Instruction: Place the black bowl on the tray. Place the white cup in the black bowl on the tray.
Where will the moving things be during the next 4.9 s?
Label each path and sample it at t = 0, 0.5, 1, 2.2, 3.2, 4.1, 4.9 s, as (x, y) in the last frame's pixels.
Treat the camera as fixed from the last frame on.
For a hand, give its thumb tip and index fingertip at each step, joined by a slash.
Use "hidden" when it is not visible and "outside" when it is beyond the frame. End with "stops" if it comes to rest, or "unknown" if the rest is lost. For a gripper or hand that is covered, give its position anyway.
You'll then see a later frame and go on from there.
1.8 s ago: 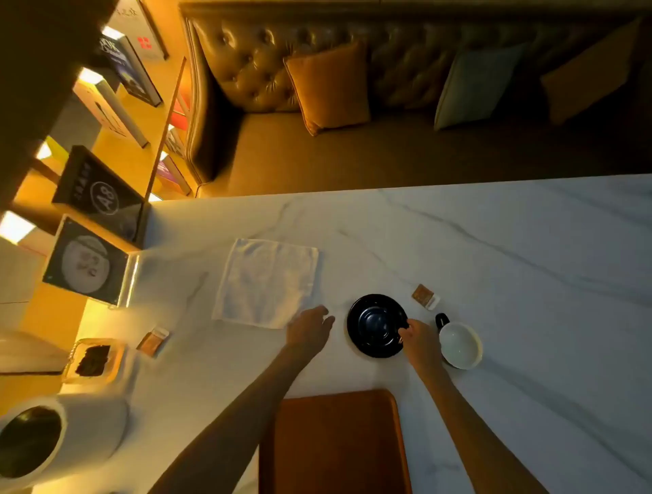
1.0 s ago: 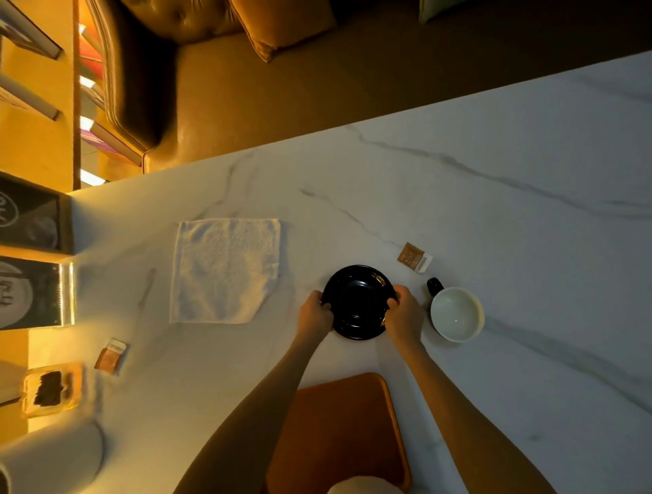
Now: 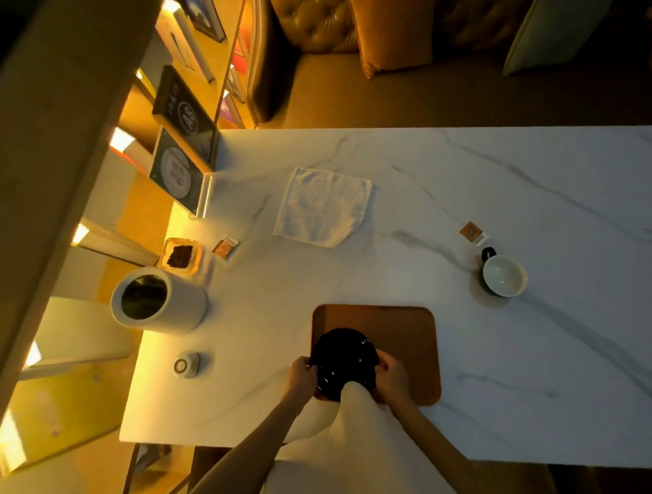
black bowl: (344, 363) (347, 352) (347, 348) (345, 349) (346, 349) (341, 346) (343, 339)
left hand: (312, 367)/(314, 364) (323, 355)/(318, 350) (327, 354)/(317, 346) (315, 366)/(318, 360) (315, 368)/(314, 357) (385, 339)/(383, 321) (477, 280)/(460, 271)
right hand: (376, 366)/(374, 349) (374, 357)/(373, 341) (372, 353)/(368, 338) (380, 382)/(382, 344) (381, 381)/(382, 345) (486, 357)/(481, 356) (532, 287)/(529, 286)

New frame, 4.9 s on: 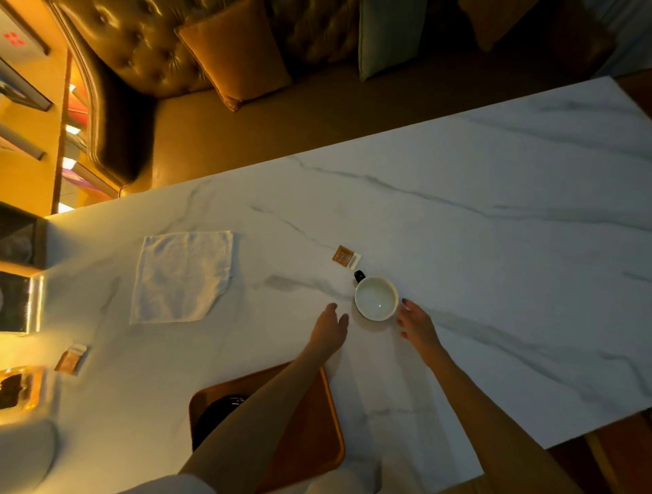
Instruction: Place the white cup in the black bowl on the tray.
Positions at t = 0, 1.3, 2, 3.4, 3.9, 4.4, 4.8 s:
white cup with dark handle: (376, 298) (318, 403) (229, 492) (226, 454) stops
left hand: (346, 314)/(334, 306) (303, 419)/(304, 399) outside/(208, 493) (211, 484)/(207, 446) (214, 476)/(208, 442) stops
right hand: (399, 305)/(402, 301) (338, 399)/(335, 383) (247, 492)/(254, 464) (239, 463)/(243, 433) (243, 453)/(249, 424) (242, 459)/(248, 428) (241, 459)/(248, 428)

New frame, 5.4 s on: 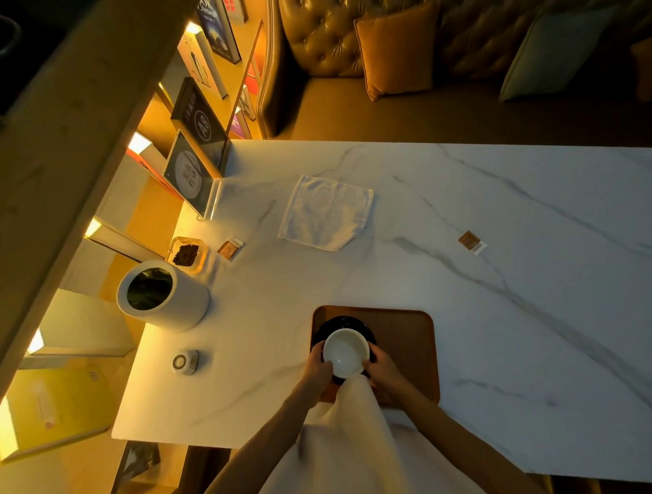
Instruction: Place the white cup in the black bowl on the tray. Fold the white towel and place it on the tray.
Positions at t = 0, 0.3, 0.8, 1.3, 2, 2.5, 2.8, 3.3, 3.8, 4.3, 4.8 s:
white towel: (327, 212) (327, 212) (327, 212) (327, 212) (327, 212) (327, 212) (327, 212) (320, 221) (330, 232) (304, 107) outside
left hand: (332, 365)/(327, 343) (332, 365)/(326, 343) (332, 365)/(327, 343) (331, 365)/(325, 343) (277, 326)/(284, 318) (246, 254)/(248, 251) (253, 218)/(253, 223) (287, 222)/(279, 223) (298, 248)/(295, 248) (252, 84)/(241, 80) outside
right hand: (359, 360)/(362, 343) (359, 359)/(363, 343) (359, 360)/(363, 343) (360, 360)/(363, 342) (386, 320)/(384, 313) (342, 231)/(343, 227) (309, 203)/(312, 200) (308, 180)/(310, 176) (325, 215)/(327, 213) (344, 35)/(347, 46) outside

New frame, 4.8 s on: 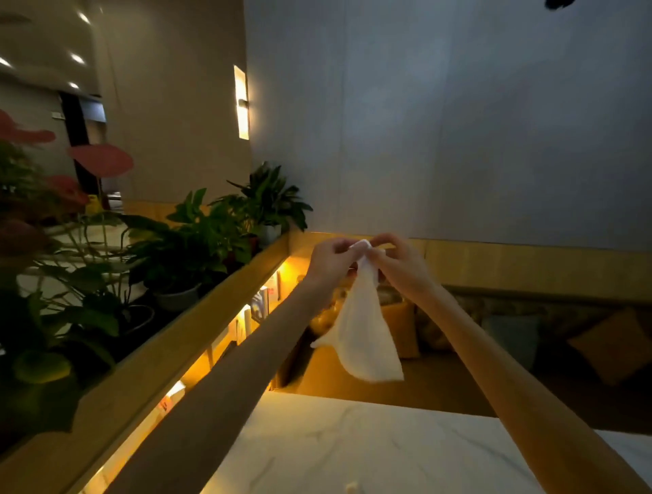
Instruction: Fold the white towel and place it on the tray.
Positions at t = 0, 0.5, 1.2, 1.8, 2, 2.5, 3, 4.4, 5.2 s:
white towel: (362, 326) (358, 348) (352, 367) (369, 379) (374, 390) (333, 363) (362, 357) (376, 355) (388, 354)
left hand: (365, 245)/(368, 247) (367, 270)/(376, 273) (359, 282)/(363, 277) (366, 298)/(372, 287) (374, 315)/(374, 295) (328, 286)/(334, 274) (331, 290)/(337, 283) (344, 399)/(339, 386) (339, 398)/(341, 390)
right hand: (367, 247)/(366, 242) (376, 274)/(380, 258) (373, 288)/(356, 273) (373, 297)/(380, 287) (372, 304)/(377, 294) (379, 321)/(378, 319) (397, 294)/(397, 283) (370, 272)/(366, 266) (389, 264)/(387, 257)

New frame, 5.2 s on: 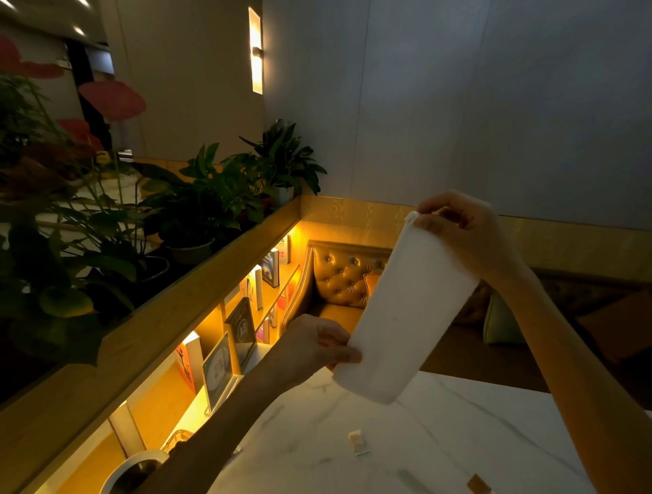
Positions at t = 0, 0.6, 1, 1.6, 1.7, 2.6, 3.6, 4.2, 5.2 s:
white towel: (407, 311) (383, 313) (374, 372) (358, 396) (359, 397) (341, 428) (354, 434) (358, 427) (348, 424)
left hand: (356, 349)/(358, 342) (305, 311)/(309, 310) (304, 349)/(299, 341) (355, 390)/(351, 381) (355, 393)/(352, 384) (328, 402)/(326, 379) (324, 401)/(326, 385) (316, 401)/(351, 409) (318, 419)/(327, 406)
right hand: (418, 217)/(418, 209) (443, 261)/(445, 254) (447, 330)/(449, 329) (363, 397)/(371, 390) (363, 400)/(371, 392) (368, 388)/(368, 362) (388, 385)/(376, 392) (399, 381)/(385, 386) (383, 427)/(381, 383)

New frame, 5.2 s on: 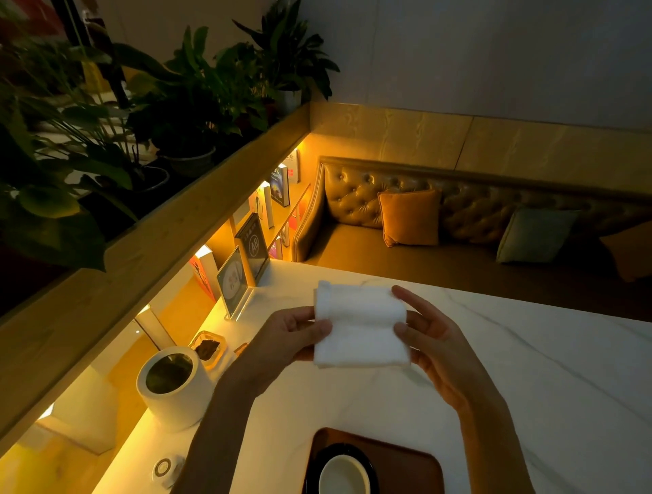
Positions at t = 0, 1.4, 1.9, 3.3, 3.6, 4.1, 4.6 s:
white towel: (361, 326) (371, 327) (377, 310) (384, 369) (401, 470) outside outside
left hand: (330, 321)/(339, 309) (325, 313)/(347, 312) (352, 315)/(345, 294) (353, 346)/(366, 348) (380, 438)/(384, 444) outside outside
right hand: (397, 329)/(397, 289) (425, 323)/(406, 317) (417, 316)/(407, 303) (413, 354)/(408, 351) (429, 461)/(423, 454) outside outside

